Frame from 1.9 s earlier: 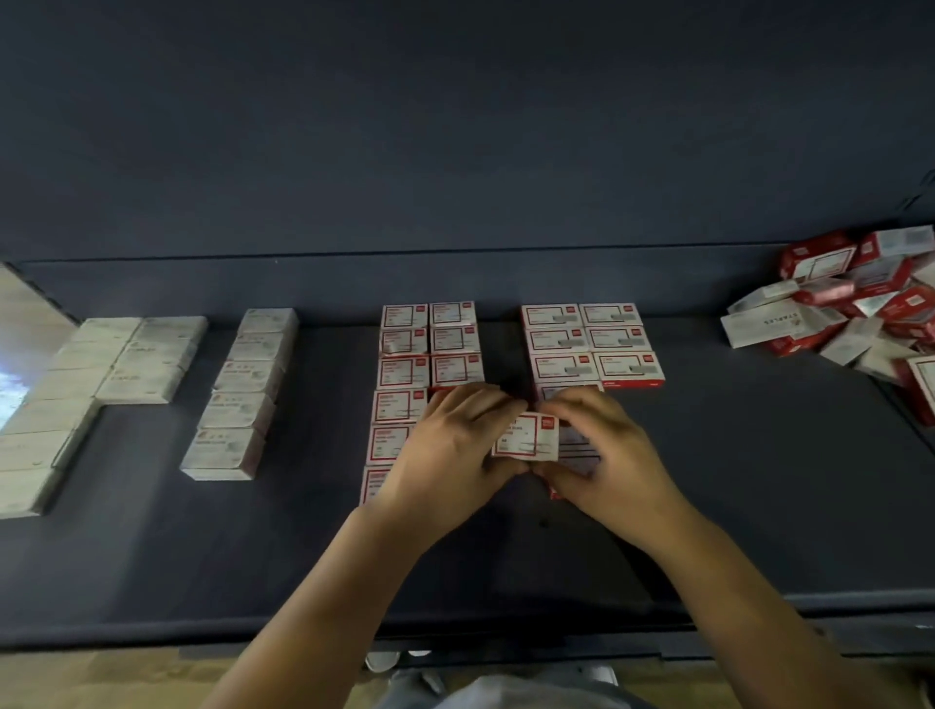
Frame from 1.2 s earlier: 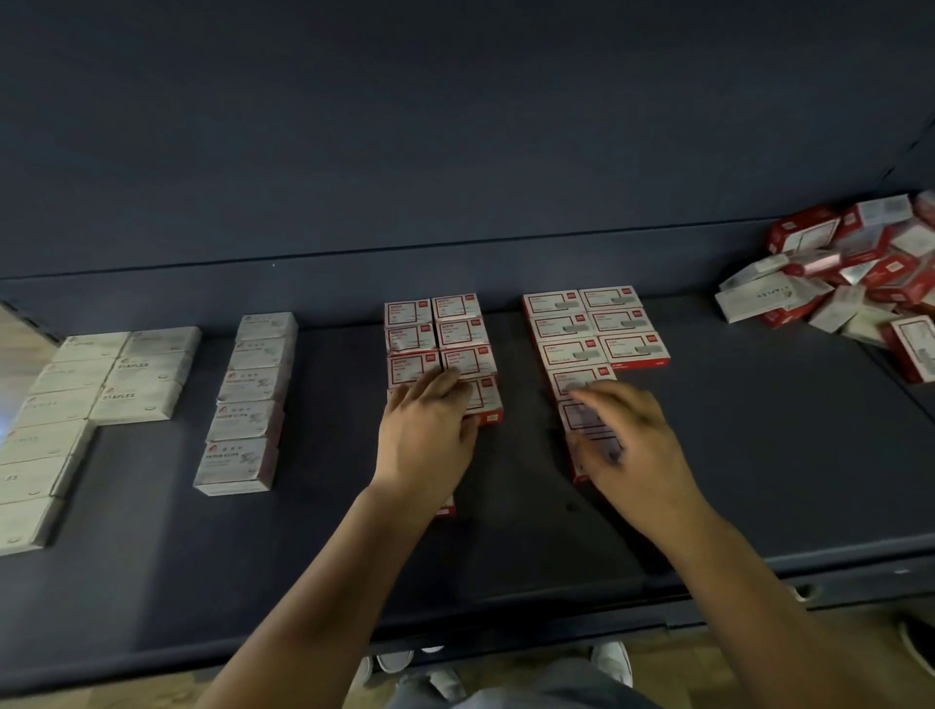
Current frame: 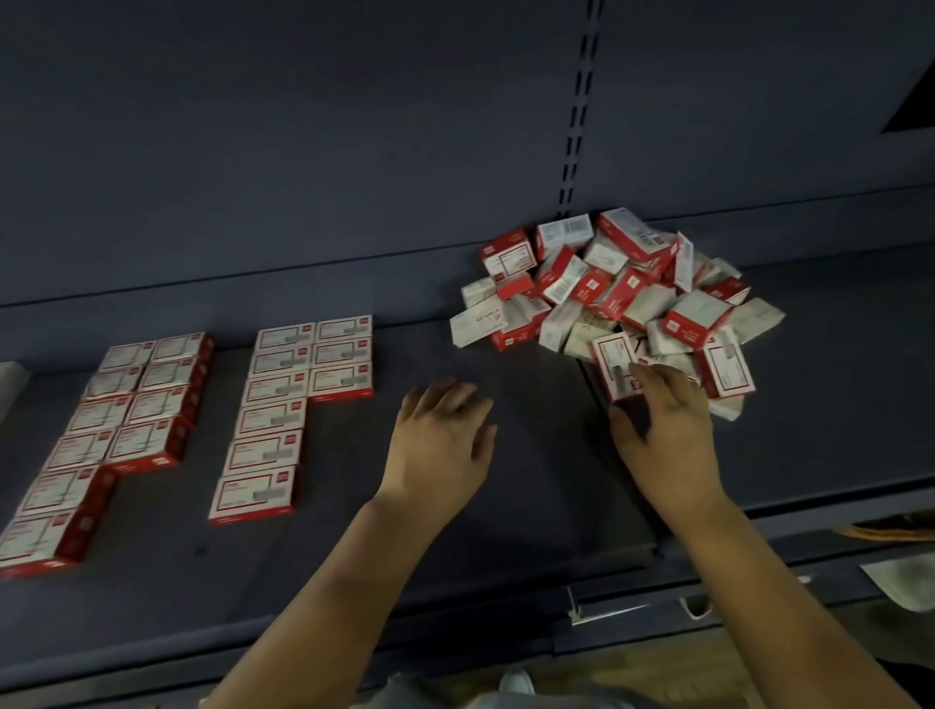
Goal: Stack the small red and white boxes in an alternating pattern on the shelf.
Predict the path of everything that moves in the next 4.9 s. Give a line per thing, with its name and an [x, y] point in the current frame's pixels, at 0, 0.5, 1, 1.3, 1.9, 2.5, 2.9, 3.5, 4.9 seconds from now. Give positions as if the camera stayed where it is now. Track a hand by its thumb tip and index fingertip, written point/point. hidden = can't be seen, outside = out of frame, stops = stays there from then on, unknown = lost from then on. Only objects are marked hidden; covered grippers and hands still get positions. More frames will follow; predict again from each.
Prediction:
flat red and white staple box: [618, 365] [616, 363] [515, 386] [467, 387] [402, 405] [364, 420] [346, 419] [337, 407] [337, 407]
flat red and white staple box: [725, 365] [725, 365] [725, 365] [725, 365] [725, 365] [725, 365] [725, 365] [725, 365] [617, 397]
left hand: [483, 434]/[479, 414] [486, 445]/[487, 438] [420, 456]/[423, 442] [390, 459]/[391, 422] [375, 442]/[358, 382] [355, 442]/[346, 407] [330, 429]/[328, 386] [411, 436]/[407, 393] [571, 437]/[553, 404]
right hand: [614, 412]/[630, 370] [605, 390]/[645, 351] [530, 425]/[536, 372] [482, 419]/[485, 367] [419, 433]/[412, 377] [410, 439]/[411, 384] [436, 434]/[434, 390] [550, 439]/[549, 405] [626, 432]/[647, 373]

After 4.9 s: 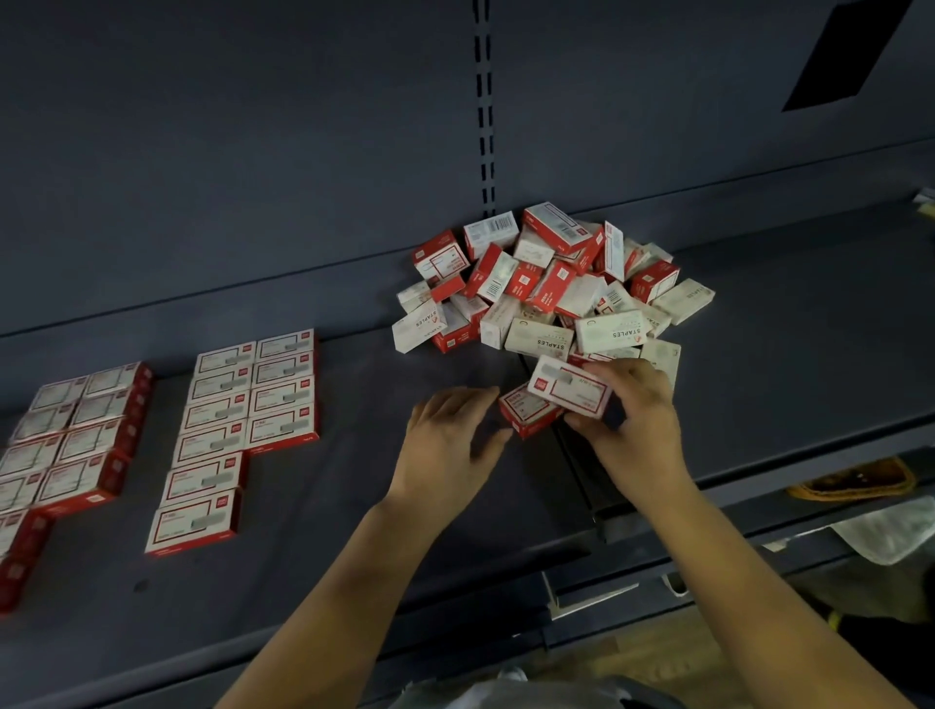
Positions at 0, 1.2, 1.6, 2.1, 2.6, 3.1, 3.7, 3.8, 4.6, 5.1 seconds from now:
flat red and white staple box: [568, 387] [452, 457] [404, 480] [303, 473] [289, 457] [272, 460] stops
small red and white box: [529, 409] [529, 409] [529, 409] [529, 409] [529, 409] [529, 409] [531, 406] [532, 408] [436, 450] [241, 488]
left hand: [508, 433]/[493, 401] [460, 428]/[435, 362] [422, 476]/[413, 413] [286, 501]/[284, 457] [276, 501]/[267, 472] [342, 465]/[341, 440] [435, 455]/[425, 435] [434, 457]/[426, 437] [396, 493]/[376, 449] [208, 528]/[199, 471]
right hand: [566, 422]/[580, 362] [480, 464]/[461, 389] [424, 490]/[421, 433] [350, 496]/[346, 432] [348, 480]/[346, 434] [421, 456]/[419, 412] [543, 433]/[521, 356] [540, 431]/[521, 359] [442, 487]/[417, 410] [240, 530]/[223, 449]

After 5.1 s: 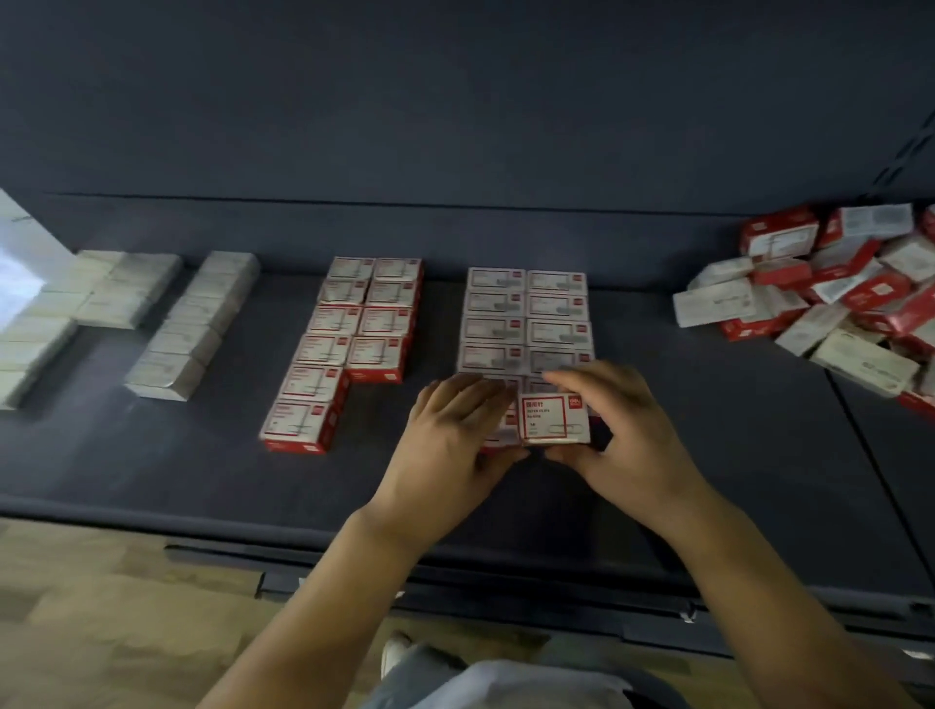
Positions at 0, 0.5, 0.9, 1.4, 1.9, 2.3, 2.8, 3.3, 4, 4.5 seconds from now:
small red and white box: [554, 418] [388, 394] [383, 392] [379, 379] stops
white staples box: outside outside outside outside outside outside outside outside outside [903, 442]
left hand: [528, 446]/[513, 388] [372, 407]/[371, 382] [364, 408]/[369, 387] [383, 409]/[403, 373] [476, 435]/[490, 386] [654, 448]/[643, 399] [817, 463]/[800, 419] [808, 446]/[782, 417] [825, 470]/[825, 437] [820, 459]/[802, 420]
right hand: [543, 456]/[545, 375] [411, 436]/[401, 371] [406, 453]/[408, 396] [412, 451]/[415, 402] [550, 464]/[556, 421] [738, 471]/[743, 432] outside outside outside [923, 483]/outside

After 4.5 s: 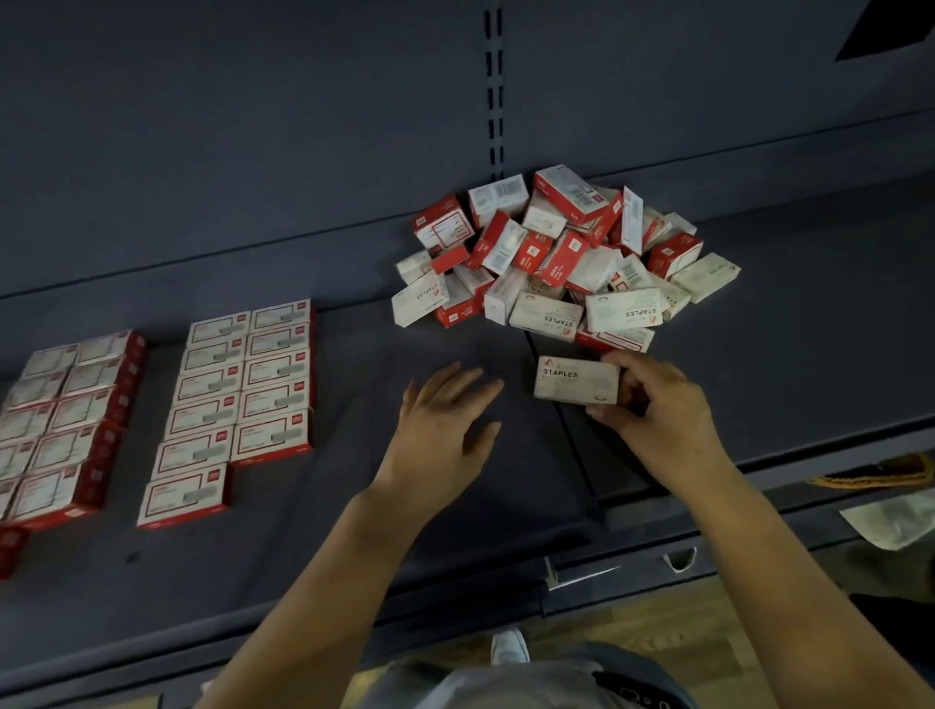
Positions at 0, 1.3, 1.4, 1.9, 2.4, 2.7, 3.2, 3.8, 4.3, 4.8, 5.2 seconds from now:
white staples box: [577, 380] outside outside outside outside outside outside outside outside outside outside
left hand: [496, 421]/[496, 386] outside outside outside outside outside outside outside outside outside [211, 439]/[198, 373]
right hand: [592, 413]/[596, 370] [66, 548]/[40, 464] [11, 565]/outside outside outside outside outside outside outside [63, 503]/[72, 455] [321, 435]/[324, 391]

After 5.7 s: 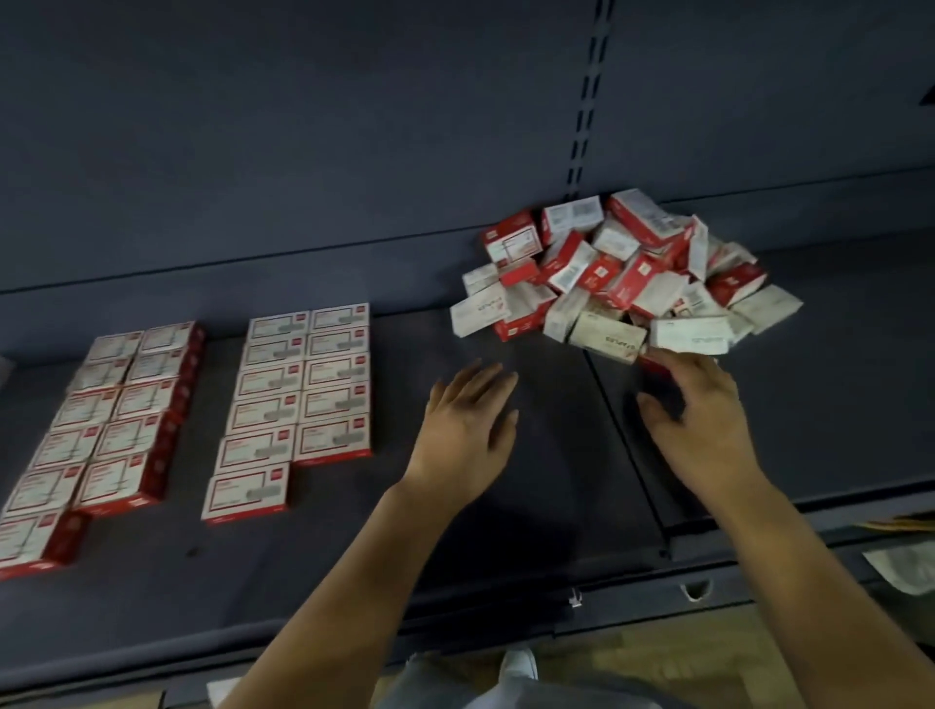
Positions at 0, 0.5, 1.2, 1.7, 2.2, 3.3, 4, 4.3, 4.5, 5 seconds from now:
white staples box: [690, 335] [676, 338] [667, 353] [592, 391] [541, 403] [268, 431] outside outside outside outside
left hand: [512, 413]/[508, 386] [553, 401]/[548, 377] [561, 418]/[557, 392] [563, 403]/[562, 362] [516, 379]/[522, 338] [239, 482]/[224, 415] outside outside outside outside
right hand: [640, 397]/[648, 347] [695, 348]/[711, 306] [680, 356]/[696, 337] [614, 378]/[612, 362] [582, 400]/[570, 396] [281, 467]/[254, 389] outside outside outside outside

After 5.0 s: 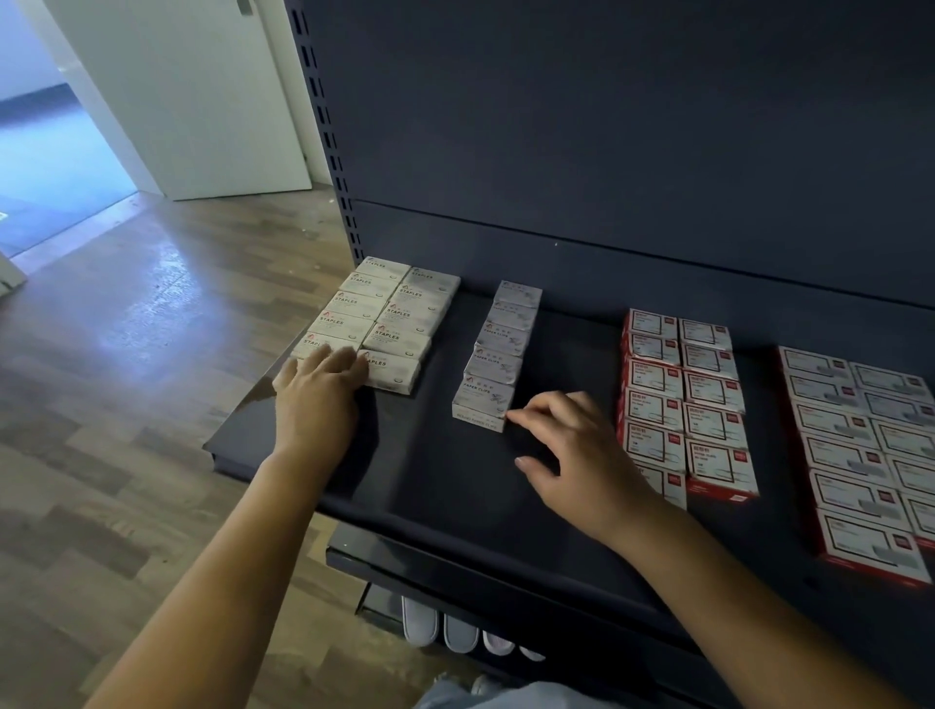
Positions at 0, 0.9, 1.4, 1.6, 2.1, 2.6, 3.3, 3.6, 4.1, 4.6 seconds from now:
left hand: [336, 400]/[357, 373] [568, 424]/[571, 395] [894, 496]/[878, 465] outside outside outside outside outside outside outside
right hand: [518, 459]/[510, 414] [644, 458]/[637, 416] outside outside outside outside outside outside outside outside

